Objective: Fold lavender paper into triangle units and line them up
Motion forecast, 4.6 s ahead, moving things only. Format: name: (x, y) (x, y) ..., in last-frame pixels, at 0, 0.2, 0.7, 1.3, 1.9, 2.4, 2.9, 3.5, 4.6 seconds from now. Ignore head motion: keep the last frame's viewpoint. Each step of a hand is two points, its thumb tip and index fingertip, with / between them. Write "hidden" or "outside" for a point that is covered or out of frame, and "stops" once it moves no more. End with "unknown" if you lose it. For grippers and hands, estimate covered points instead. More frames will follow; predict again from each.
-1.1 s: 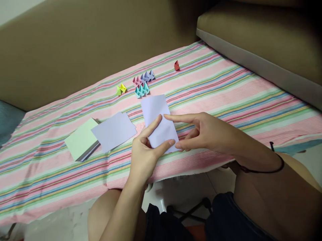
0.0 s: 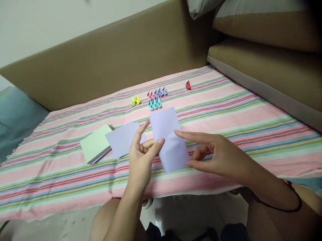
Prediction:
lavender paper sheet: (169, 139) (168, 141) (168, 142) (169, 139) (174, 133) (175, 130) (180, 126) (174, 127) (170, 136)
left hand: (164, 140)/(150, 122) (162, 143)/(160, 132) (162, 145)/(163, 138) (166, 146)/(163, 147) (169, 148)/(167, 150) (174, 154)/(169, 157) (178, 140)/(189, 141) (166, 137)/(172, 138) (169, 146)/(168, 149)
right hand: (190, 163)/(175, 133) (190, 163)/(173, 136) (189, 163)/(172, 136) (187, 163)/(176, 132) (190, 159)/(182, 125) (190, 157)/(184, 122) (186, 145)/(188, 119) (178, 151)/(186, 121) (183, 161)/(178, 129)

